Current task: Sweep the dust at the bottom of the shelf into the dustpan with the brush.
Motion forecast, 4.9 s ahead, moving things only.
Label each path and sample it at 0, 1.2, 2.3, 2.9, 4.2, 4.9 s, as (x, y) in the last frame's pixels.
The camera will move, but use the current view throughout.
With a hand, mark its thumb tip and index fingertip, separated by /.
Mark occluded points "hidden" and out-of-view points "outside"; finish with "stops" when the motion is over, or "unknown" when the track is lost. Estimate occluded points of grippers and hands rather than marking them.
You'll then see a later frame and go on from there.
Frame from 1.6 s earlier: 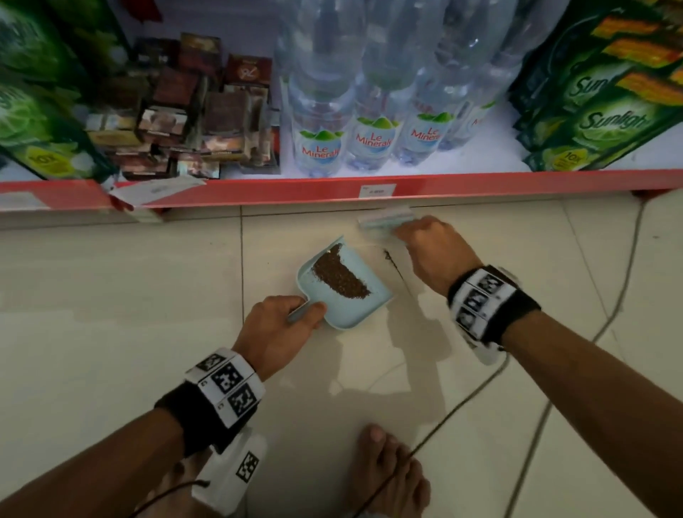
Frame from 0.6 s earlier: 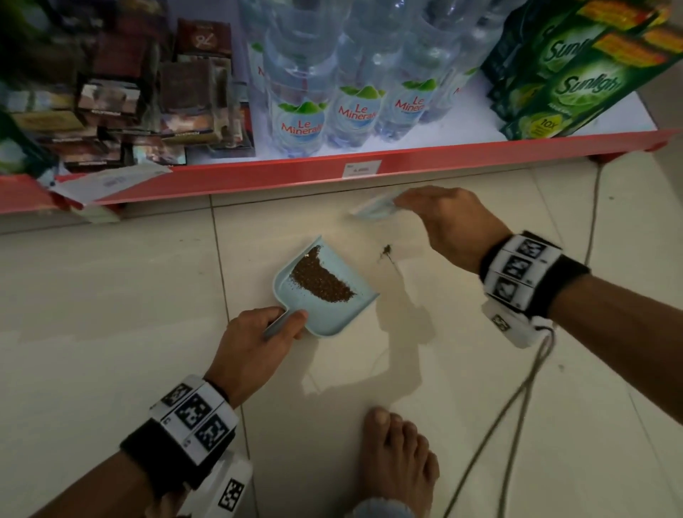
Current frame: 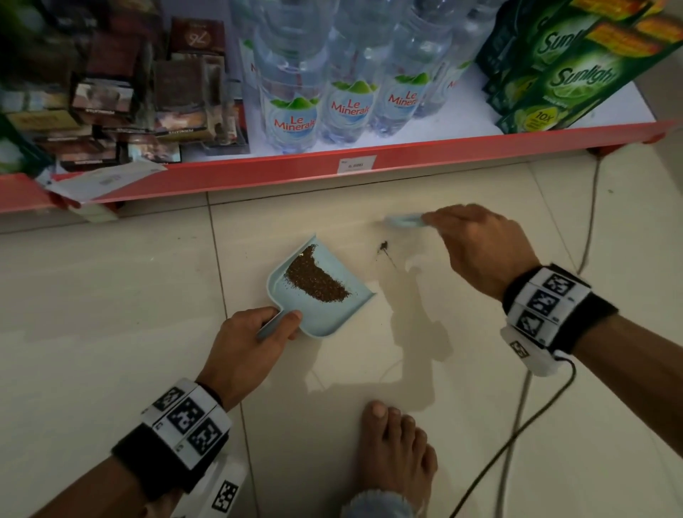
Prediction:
light blue dustpan: (317, 288) (322, 290) (347, 286) (361, 280) (351, 285) (344, 289)
small light blue hand brush: (406, 222) (402, 232) (428, 208) (398, 265) (391, 269) (397, 260)
left hand: (295, 309)/(293, 334) (300, 311)/(296, 338) (328, 300)/(321, 329) (344, 289)/(335, 315) (333, 294)/(324, 314) (326, 299)/(318, 317)
right hand: (454, 231)/(427, 216) (408, 228)/(417, 220) (449, 204)/(436, 198) (410, 265)/(410, 272) (400, 263)/(396, 266) (404, 260)/(399, 262)

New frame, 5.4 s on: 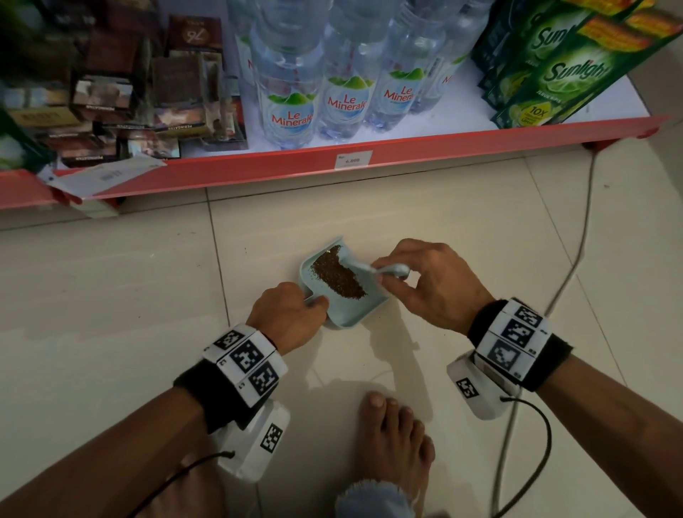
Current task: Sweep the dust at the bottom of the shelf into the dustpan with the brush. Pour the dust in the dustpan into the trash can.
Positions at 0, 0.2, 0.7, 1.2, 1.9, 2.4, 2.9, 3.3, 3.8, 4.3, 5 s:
light blue dustpan: (340, 284) (337, 285) (335, 287) (334, 288) (331, 290) (287, 274) (40, 322) outside hidden hidden hidden
small light blue hand brush: (368, 268) (388, 244) (387, 254) (374, 271) (358, 279) (308, 244) (26, 279) outside hidden hidden hidden
left hand: (322, 294)/(314, 314) (319, 296)/(311, 315) (316, 298)/(307, 317) (314, 299)/(307, 318) (312, 301)/(305, 322) (267, 293)/(270, 325) (22, 362)/(49, 403) outside unknown
right hand: (382, 271)/(372, 269) (399, 246)/(391, 246) (395, 255)/(394, 261) (378, 273)/(378, 280) (372, 276)/(365, 278) (317, 243)/(318, 251) (5, 270)/(72, 267) outside unknown

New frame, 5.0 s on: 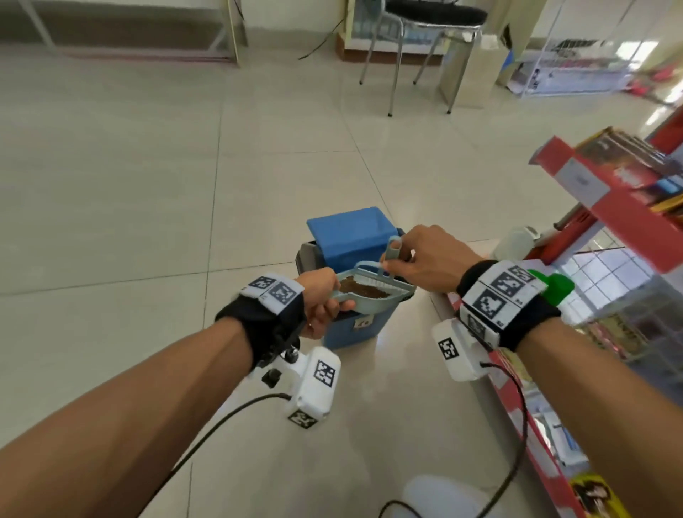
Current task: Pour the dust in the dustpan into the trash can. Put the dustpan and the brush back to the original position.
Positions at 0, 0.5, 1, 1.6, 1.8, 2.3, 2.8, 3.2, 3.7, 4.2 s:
light blue dustpan: (370, 293) (365, 283) (368, 272) (367, 272) (366, 269) (372, 275) (360, 267) (277, 294) (251, 368) (267, 345)
small light blue hand brush: (384, 272) (376, 267) (389, 252) (387, 251) (381, 249) (381, 256) (388, 234) (309, 286) (258, 353) (280, 340)
blue trash can swing lid: (352, 235) (353, 226) (361, 227) (356, 228) (352, 225) (353, 226) (347, 225) (361, 257) stops
left hand: (336, 290)/(352, 303) (342, 280)/(341, 276) (358, 249)/(341, 256) (361, 246)/(343, 260) (365, 248)/(350, 259) (363, 255)/(349, 264) (321, 247)/(315, 245) (262, 246)/(257, 246) (243, 320)/(247, 321) (249, 324)/(240, 330)
right hand: (383, 261)/(401, 272) (374, 259)/(385, 262) (390, 244)/(405, 252) (387, 242)/(389, 245) (387, 240)/(387, 247) (382, 254)/(385, 258) (399, 220)/(397, 222) (316, 254)/(322, 259) (255, 331)/(258, 327) (277, 321)/(282, 318)

